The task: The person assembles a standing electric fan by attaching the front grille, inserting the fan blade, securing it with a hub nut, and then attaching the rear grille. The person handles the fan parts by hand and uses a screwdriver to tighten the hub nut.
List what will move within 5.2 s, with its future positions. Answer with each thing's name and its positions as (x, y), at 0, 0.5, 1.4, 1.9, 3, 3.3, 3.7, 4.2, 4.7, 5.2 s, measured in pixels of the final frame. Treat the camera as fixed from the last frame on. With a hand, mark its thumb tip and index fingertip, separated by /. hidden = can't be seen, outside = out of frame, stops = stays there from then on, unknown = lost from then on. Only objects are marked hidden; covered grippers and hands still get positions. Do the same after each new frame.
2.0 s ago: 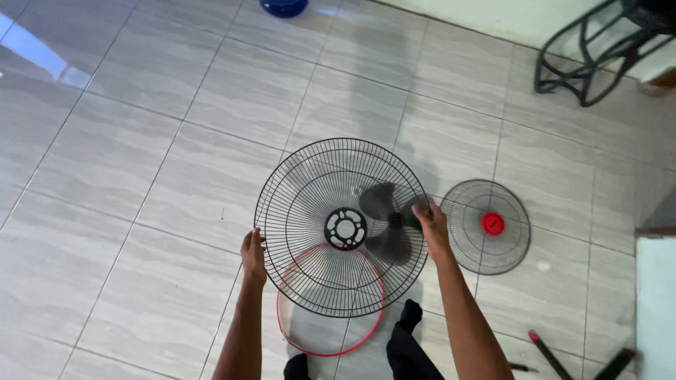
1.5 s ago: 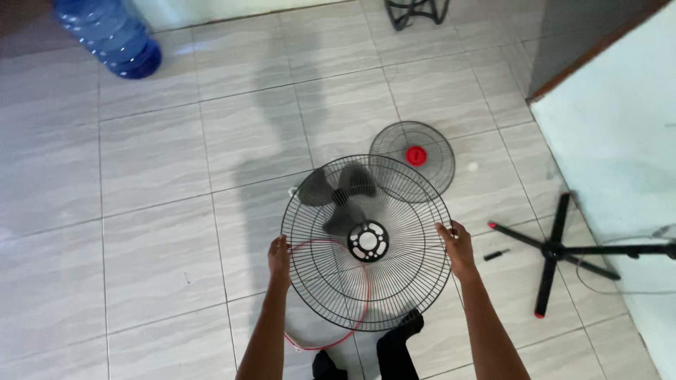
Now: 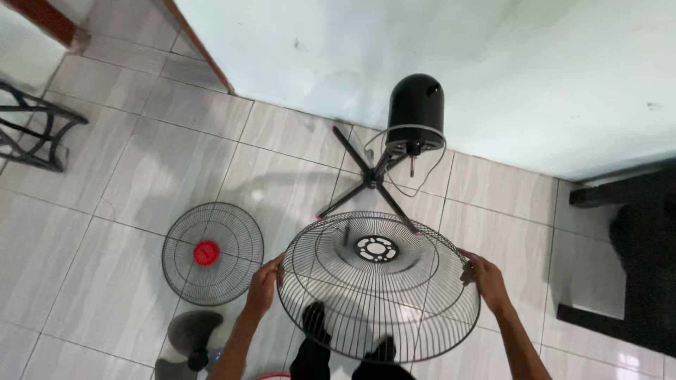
black wire rear fan grille with open hub: (376, 250) (387, 217) (394, 215) (408, 199) (408, 188) (407, 189) (405, 186) stops
left hand: (277, 263)/(285, 250) (307, 226)/(306, 228) (316, 218)/(313, 216) (326, 197)/(325, 186) (323, 188)/(322, 175) (322, 188)/(319, 177) (320, 184)/(317, 173) (322, 182)/(320, 170) stops
right hand: (473, 252)/(462, 249) (465, 239)/(463, 239) (467, 229)/(472, 222) (481, 216)/(487, 212) (482, 199)/(485, 197) (480, 200)/(484, 196) (484, 199)/(489, 196) (487, 197)/(491, 195) (486, 198)/(488, 195) (489, 191)/(492, 188)

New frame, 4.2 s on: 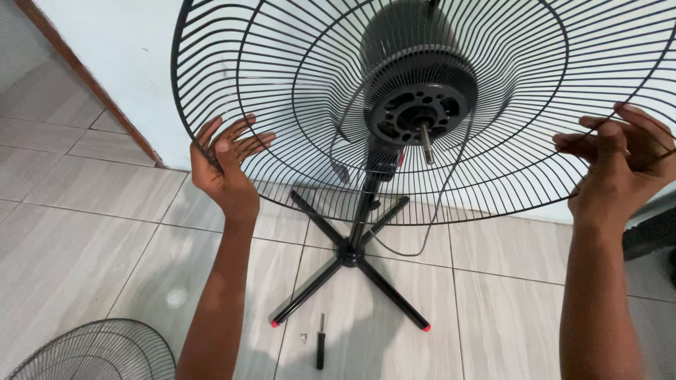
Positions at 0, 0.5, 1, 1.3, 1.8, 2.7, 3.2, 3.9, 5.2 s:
black wire rear fan grille with open hub: (418, 114) (423, 103) (425, 98) (428, 99) (421, 100) (426, 101) (424, 100) (427, 102) (430, 104)
left hand: (221, 137)/(220, 118) (224, 130)/(219, 110) (225, 127)/(224, 103) (228, 127)/(227, 102) (227, 127)/(219, 108) (231, 122)/(218, 108) (235, 123)/(225, 110) (240, 126)/(226, 114) (260, 144)/(240, 130)
right hand: (604, 123)/(612, 116) (619, 101)/(623, 93) (616, 90)/(617, 85) (616, 89)/(615, 87) (616, 89)/(644, 83) (422, 136)/(453, 98) (404, 116)/(430, 86) (406, 119)/(433, 92) (403, 133)/(437, 103)

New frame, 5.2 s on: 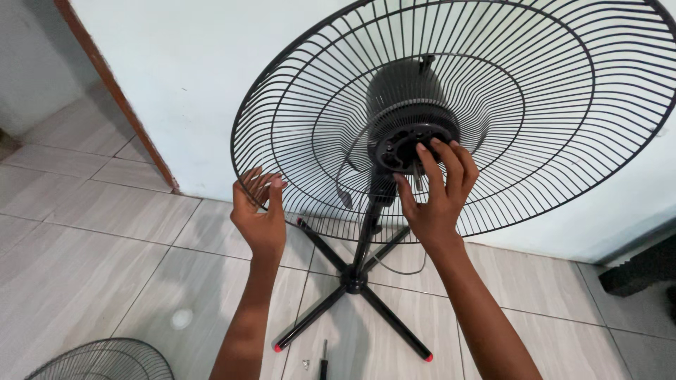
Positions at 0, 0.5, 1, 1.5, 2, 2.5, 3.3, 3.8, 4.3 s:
black wire rear fan grille with open hub: (414, 148) (428, 175) stops
left hand: (276, 179)/(260, 167) (254, 301)/(231, 284) outside outside outside outside outside outside outside/(288, 364)
right hand: (394, 170)/(420, 148) (340, 284)/(346, 250) outside outside outside outside outside outside outside

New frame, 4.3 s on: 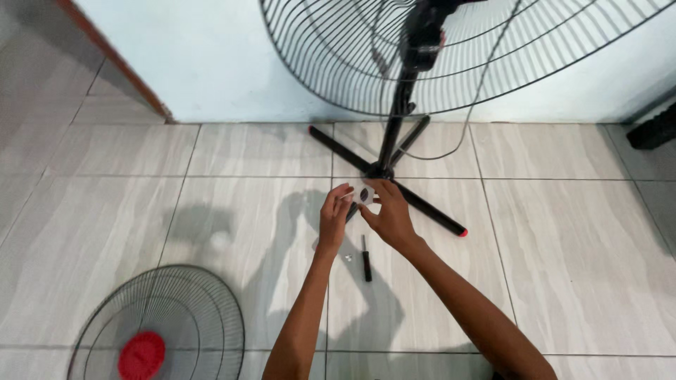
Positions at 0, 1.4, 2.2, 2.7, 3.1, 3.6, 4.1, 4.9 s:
black wire rear fan grille with open hub: (444, 5) (444, 5) (444, 5) (444, 5) (473, 6) (475, 5) (475, 5) (470, 10)
white plastic lock nut: (363, 194) (516, 85) outside outside outside outside outside outside
left hand: (346, 197)/(346, 186) (452, 114)/(448, 97) (502, 7)/outside outside outside outside outside outside
right hand: (359, 205)/(363, 178) (502, 97)/(547, 61) outside outside outside outside outside outside

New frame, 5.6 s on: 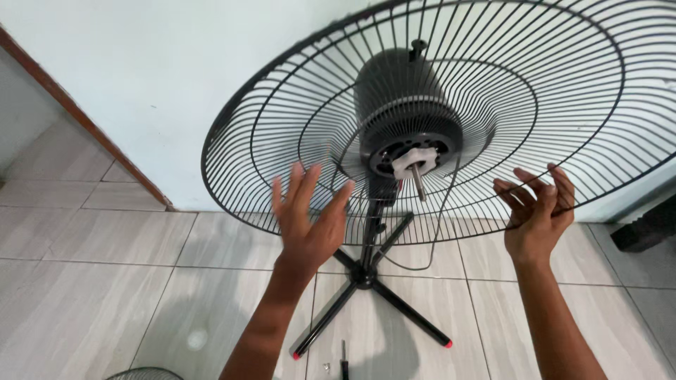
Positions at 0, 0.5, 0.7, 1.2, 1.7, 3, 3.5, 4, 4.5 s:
black wire rear fan grille with open hub: (413, 154) (411, 157) (413, 151) (412, 150) (414, 152) (408, 147) (409, 146) (411, 144) (407, 140)
left hand: (340, 193)/(352, 179) (230, 207)/(260, 167) (233, 190)/(262, 163) (254, 176)/(266, 163) (252, 179)/(261, 165) (253, 173)/(261, 162) (248, 172)/(253, 162) (248, 176)/(245, 164) (253, 182)/(197, 176)
right hand: (552, 184)/(551, 167) (557, 180)/(555, 165) (563, 181)/(560, 164) (569, 184)/(562, 169) (564, 182)/(555, 167) (569, 182)/(560, 168) (558, 176)/(550, 166) (557, 170)/(550, 159) (557, 169)/(555, 160)

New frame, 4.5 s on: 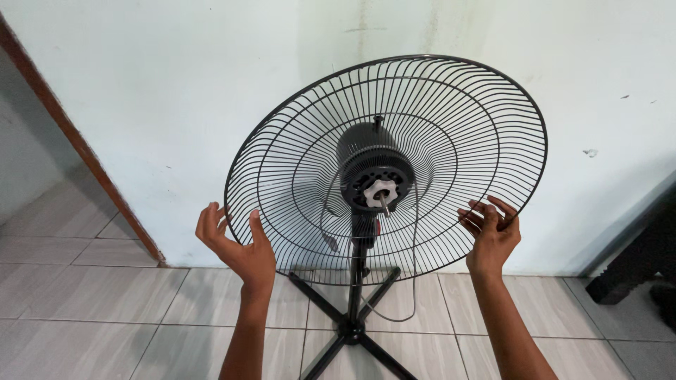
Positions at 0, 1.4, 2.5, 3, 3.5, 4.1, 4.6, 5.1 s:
left hand: (255, 212)/(215, 204) (381, 213)/(374, 164) (379, 208)/(372, 167) (373, 205)/(372, 166) (380, 210)/(371, 167) (381, 204)/(372, 167) (384, 213)/(371, 167) (380, 210)/(372, 167)
right hand: (490, 205)/(489, 199) (487, 205)/(485, 200) (364, 205)/(377, 180) (369, 208)/(371, 183) (361, 206)/(381, 178) (365, 195)/(395, 175) (383, 211)/(382, 181) (375, 207)/(390, 183)

